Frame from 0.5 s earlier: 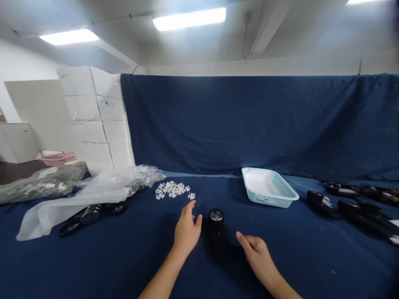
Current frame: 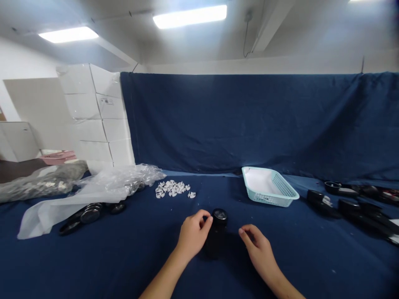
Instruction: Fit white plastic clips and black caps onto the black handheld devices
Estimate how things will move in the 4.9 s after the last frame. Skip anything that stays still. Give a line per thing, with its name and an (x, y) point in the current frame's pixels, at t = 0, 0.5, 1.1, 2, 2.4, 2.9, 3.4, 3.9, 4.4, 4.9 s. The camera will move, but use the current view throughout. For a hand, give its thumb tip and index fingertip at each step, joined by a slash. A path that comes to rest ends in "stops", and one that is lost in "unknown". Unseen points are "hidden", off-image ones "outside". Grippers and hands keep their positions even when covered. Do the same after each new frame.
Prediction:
black handheld device: (216, 233) (216, 232) (214, 228) (216, 221) (221, 227) (214, 222) (209, 217) (208, 228) (209, 222) (225, 244)
left hand: (210, 217)/(212, 220) (216, 224)/(216, 230) (210, 217)/(211, 218) (206, 216)/(202, 209) (205, 211)/(204, 203) (218, 233)/(219, 214) (192, 218)/(188, 199) (210, 220)/(207, 205) (211, 241)/(208, 209) (225, 266)/(228, 234)

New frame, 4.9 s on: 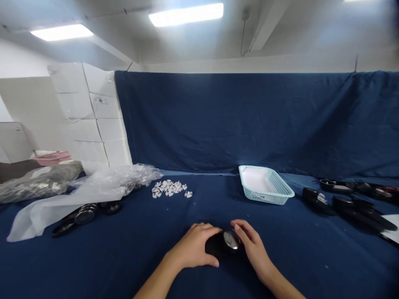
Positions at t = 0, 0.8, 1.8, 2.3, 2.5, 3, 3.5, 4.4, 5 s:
black handheld device: (220, 243) (216, 241) (227, 245) (227, 243) (227, 243) (226, 239) (223, 233) (204, 233) (223, 241)
left hand: (219, 265)/(223, 233) (205, 251)/(210, 222) (238, 282)/(237, 242) (236, 278)/(235, 239) (236, 281)/(236, 240) (232, 268)/(233, 234) (214, 232)/(218, 218) (205, 218)/(207, 216) (225, 263)/(232, 230)
right hand: (236, 226)/(232, 226) (237, 227)/(233, 225) (235, 227)/(230, 224) (236, 225)/(231, 221) (235, 226)/(231, 220) (237, 224)/(233, 219) (236, 228)/(232, 227) (235, 230)/(231, 234) (231, 238)/(227, 223)

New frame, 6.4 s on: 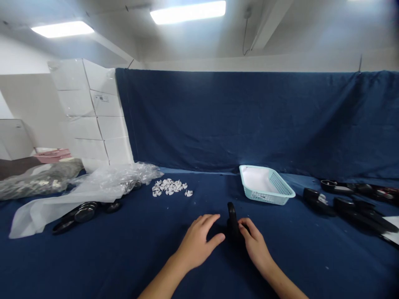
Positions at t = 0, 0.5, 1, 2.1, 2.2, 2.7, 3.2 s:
black handheld device: (234, 227) (224, 237) (225, 239) (224, 240) (224, 240) (224, 237) (227, 234)
left hand: (222, 236)/(222, 216) (226, 260)/(224, 236) (227, 263)/(223, 241) (226, 262)/(226, 229) (226, 262)/(226, 229) (225, 257)/(226, 227) (228, 252)/(225, 233)
right hand: (240, 224)/(238, 226) (234, 238)/(229, 231) (239, 250)/(227, 232) (232, 250)/(226, 230) (232, 251)/(226, 230) (231, 248)/(229, 225) (234, 230)/(231, 228)

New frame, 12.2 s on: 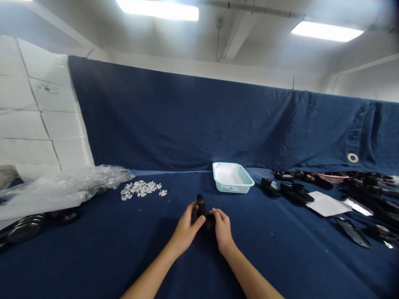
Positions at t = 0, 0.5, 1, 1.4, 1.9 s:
left hand: (203, 214)/(198, 201) (206, 230)/(202, 216) stops
right hand: (215, 209)/(210, 216) (210, 210)/(206, 218) (211, 216)/(204, 216) stops

